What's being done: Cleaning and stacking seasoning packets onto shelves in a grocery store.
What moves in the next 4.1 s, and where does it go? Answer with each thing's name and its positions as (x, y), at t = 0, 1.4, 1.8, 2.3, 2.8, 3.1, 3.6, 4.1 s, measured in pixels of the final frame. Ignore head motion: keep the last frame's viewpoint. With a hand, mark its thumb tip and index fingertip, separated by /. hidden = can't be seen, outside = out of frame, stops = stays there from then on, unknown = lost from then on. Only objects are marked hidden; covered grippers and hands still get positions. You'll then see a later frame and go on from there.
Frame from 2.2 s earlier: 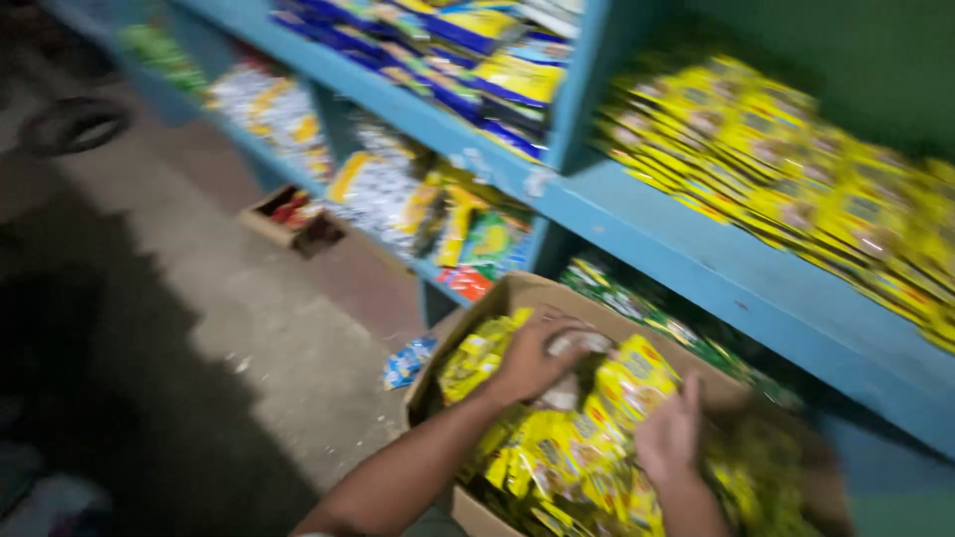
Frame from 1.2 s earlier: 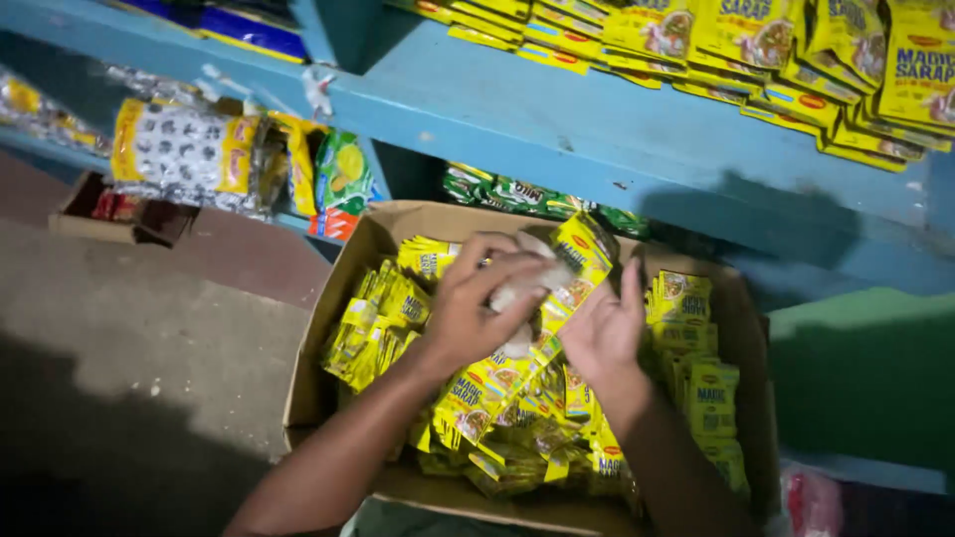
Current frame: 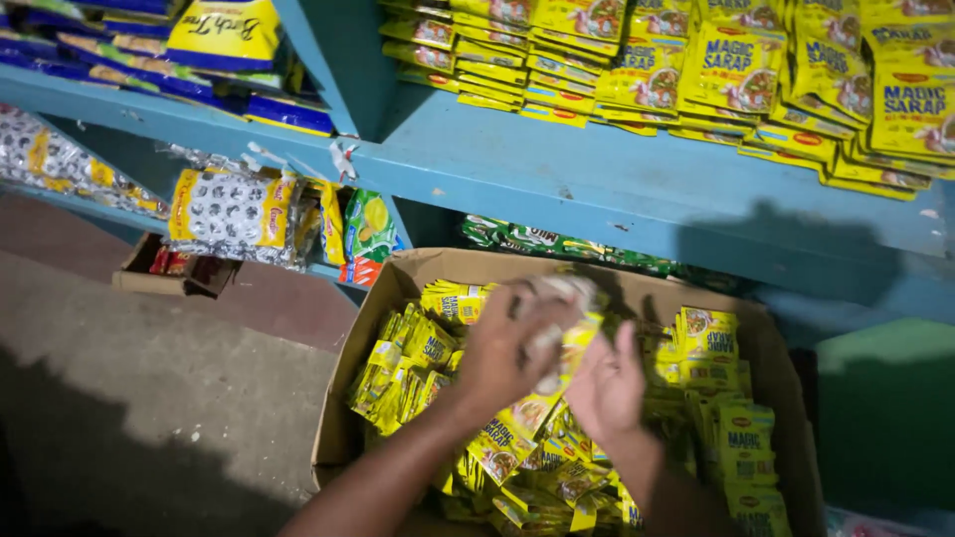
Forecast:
whitish cleaning cloth: (558, 310) (573, 345) (518, 301) (528, 370) (524, 338) (547, 315) (553, 321) (569, 327)
strip of yellow Magic Sarap seasoning packets: (558, 365) (610, 310) (575, 338) (599, 340) (586, 340) (602, 332) (591, 332) (588, 285)
left hand: (561, 344)/(572, 311) (575, 368)/(587, 347) (510, 301)/(524, 279) (556, 390)/(569, 340) (548, 349)/(551, 309) (544, 341)/(542, 303) (549, 357)/(576, 323) (559, 371)/(587, 346)
right hand: (637, 318)/(562, 300) (653, 305)/(613, 268) (600, 322)/(607, 304) (631, 303)/(635, 284) (665, 293)/(629, 269) (679, 297)/(624, 263) (649, 308)/(582, 283) (627, 313)/(554, 305)

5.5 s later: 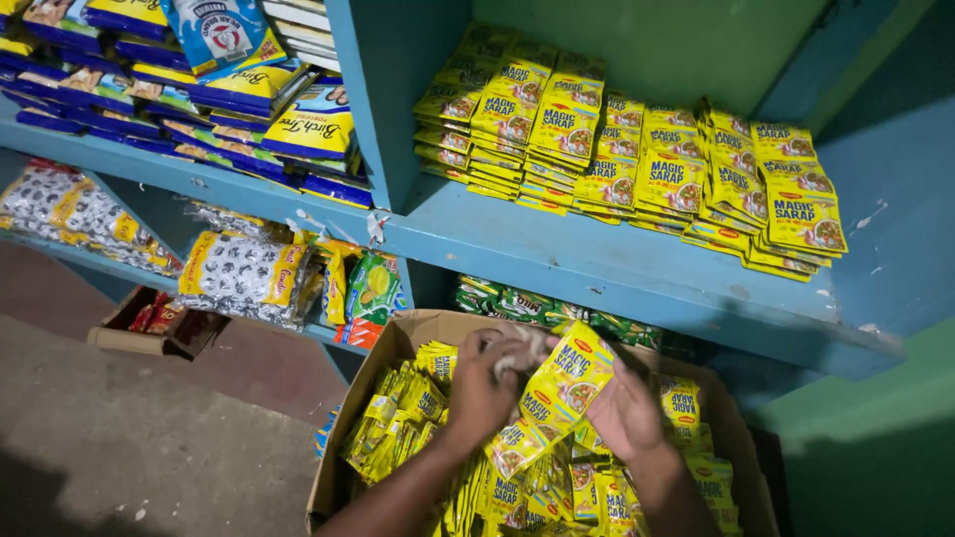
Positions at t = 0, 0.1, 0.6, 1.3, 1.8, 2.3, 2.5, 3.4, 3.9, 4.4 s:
whitish cleaning cloth: (519, 352) (515, 358) (501, 422) (553, 372) (560, 382) (548, 363) (553, 369) (550, 378) (552, 377) (534, 363)
strip of yellow Magic Sarap seasoning packets: (561, 388) (562, 388) (561, 387) (576, 350) (591, 355) (560, 402) (580, 353) (588, 356) (586, 357) (583, 362)
left hand: (509, 376)/(526, 353) (509, 369)/(523, 346) (531, 407)/(541, 394) (549, 405)/(562, 376) (554, 417)/(570, 392) (544, 404)/(557, 371) (540, 409)/(561, 386) (539, 413)/(558, 393) (539, 410)/(555, 391) (524, 393)/(540, 368)
right hand: (617, 367)/(573, 330) (628, 364)/(576, 333) (617, 346)/(571, 342) (598, 355)/(546, 340) (653, 346)/(584, 322) (594, 364)/(533, 354) (634, 349)/(563, 331) (656, 342)/(575, 327) (628, 350)/(578, 329) (607, 394)/(586, 333)

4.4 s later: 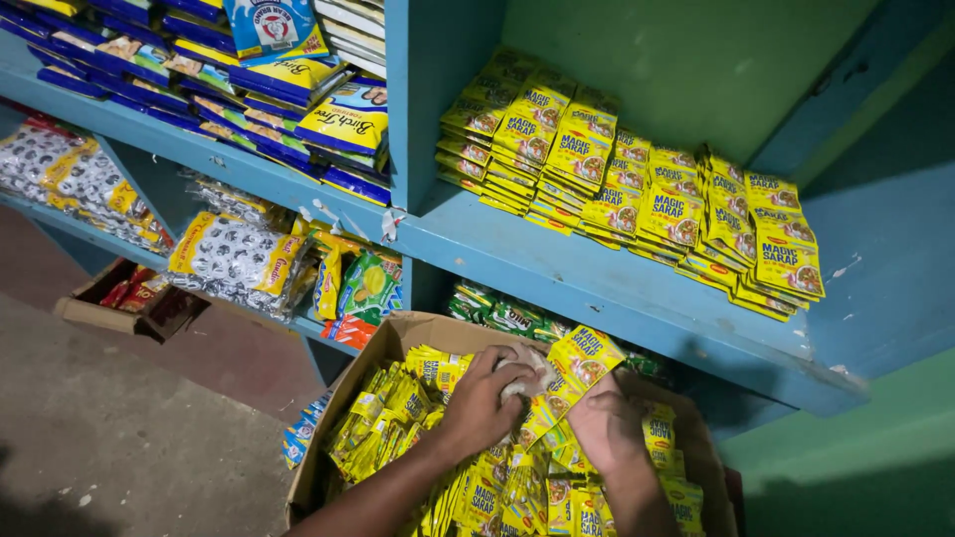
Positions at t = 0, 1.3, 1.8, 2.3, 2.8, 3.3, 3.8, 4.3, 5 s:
whitish cleaning cloth: (527, 371) (539, 377) (483, 459) (471, 443) (538, 376) (551, 397) (553, 391) (514, 375) (495, 434)
strip of yellow Magic Sarap seasoning packets: (570, 376) (580, 378) (576, 419) (549, 412) (555, 407) (576, 381) (584, 373) (588, 388) (550, 408)
left hand: (514, 399)/(531, 377) (524, 408)/(541, 397) (517, 458)/(543, 438) (521, 427)/(520, 413) (538, 405)/(545, 375) (542, 431)/(565, 407) (543, 433)/(567, 409) (505, 395)/(522, 384) (531, 408)/(530, 409)
right hand: (591, 408)/(575, 349) (620, 371)/(579, 347) (609, 375)/(588, 348) (616, 360)/(561, 359) (587, 373)/(533, 372) (628, 376)/(551, 355) (643, 376)/(593, 360) (677, 373)/(614, 337) (603, 369)/(547, 363)

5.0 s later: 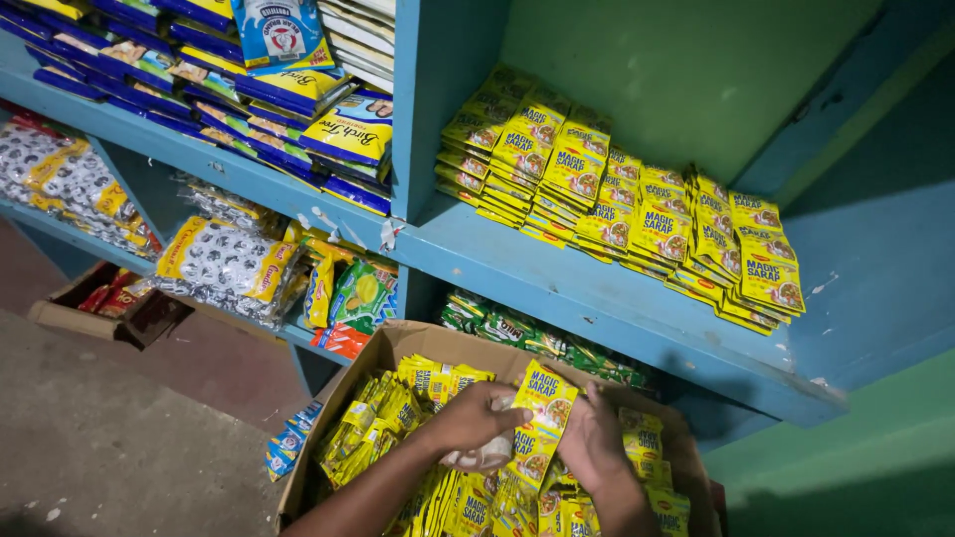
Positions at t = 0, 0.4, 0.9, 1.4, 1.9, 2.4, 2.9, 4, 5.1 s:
whitish cleaning cloth: (485, 445) (497, 387) (536, 388) (517, 379) (520, 382) (526, 378) (532, 396) (529, 390) (532, 385)
strip of yellow Magic Sarap seasoning packets: (539, 419) (547, 408) (560, 375) (548, 388) (549, 391) (551, 391) (561, 375) (553, 379) (521, 425)
left hand: (520, 419)/(519, 420) (500, 376)/(499, 361) (534, 427)/(541, 383) (514, 403)/(522, 367) (515, 402)/(525, 367) (518, 408)/(530, 376) (517, 428)/(541, 404) (516, 426)/(541, 400) (518, 425)/(541, 397)
right hand: (591, 381)/(536, 375) (609, 382)/(561, 366) (595, 380)/(548, 356) (597, 380)/(545, 354) (592, 378)/(552, 347) (581, 380)/(535, 353) (605, 376)/(553, 352) (592, 382)/(539, 363) (562, 404)/(547, 385)

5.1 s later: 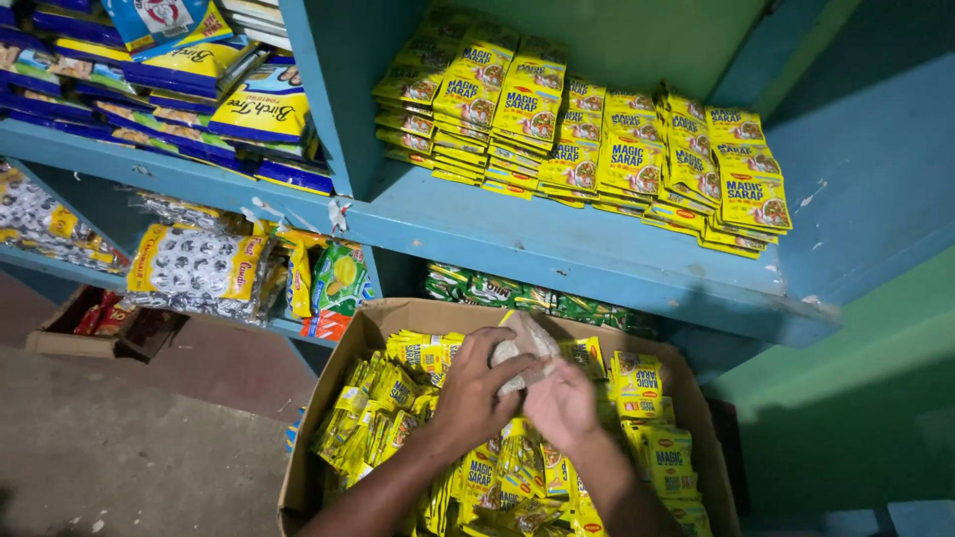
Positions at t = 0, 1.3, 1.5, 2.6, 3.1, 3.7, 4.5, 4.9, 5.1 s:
whitish cleaning cloth: (522, 351) (519, 359) (518, 357) (478, 415) (491, 337) (522, 359) stops
strip of yellow Magic Sarap seasoning packets: (518, 391) (564, 337) (557, 333) (535, 380) (526, 372) (564, 341) (563, 342) (566, 335) (572, 337)
left hand: (514, 392)/(533, 361) (508, 391)/(528, 375) (508, 390)/(530, 370) (515, 397)/(511, 390) (491, 348)/(493, 326) (521, 395)/(540, 369) (521, 398)/(539, 374) stops
right hand: (558, 364)/(540, 347) (596, 337)/(566, 320) (582, 346)/(551, 314) (597, 331)/(550, 318) (584, 333)/(529, 326) (623, 327)/(546, 318) (587, 341)/(553, 332) (586, 340)/(548, 324) (613, 333)/(572, 323)

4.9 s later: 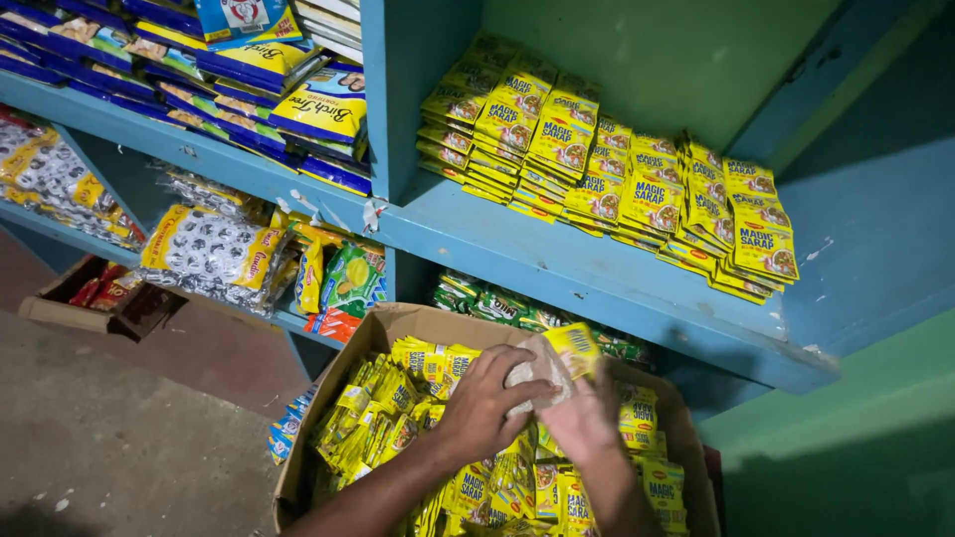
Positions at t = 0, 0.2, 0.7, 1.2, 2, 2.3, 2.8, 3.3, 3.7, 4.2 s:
whitish cleaning cloth: (534, 374) (536, 375) (530, 371) (531, 369) (526, 366) (489, 378) hidden hidden hidden hidden
strip of yellow Magic Sarap seasoning packets: (573, 354) (578, 358) (569, 358) (568, 363) (568, 354) (565, 372) (471, 432) (468, 420) (499, 402) (507, 419)
left hand: (524, 410)/(549, 390) (522, 409)/(547, 391) (522, 408)/(545, 387) (520, 407)/(544, 385) (512, 399)/(535, 381) (487, 386)/(492, 360) (503, 380)/(515, 368) (493, 367)/(505, 354) (505, 380)/(518, 343) (495, 361)/(506, 325)
right hand: (592, 361)/(556, 341) (617, 358)/(579, 344) (599, 360)/(557, 333) (574, 374)/(536, 352) (607, 359)/(570, 339) (598, 360)/(559, 335) (482, 488)/(456, 469) (514, 422)/(533, 410) (546, 392)/(543, 364) (563, 376)/(561, 359)

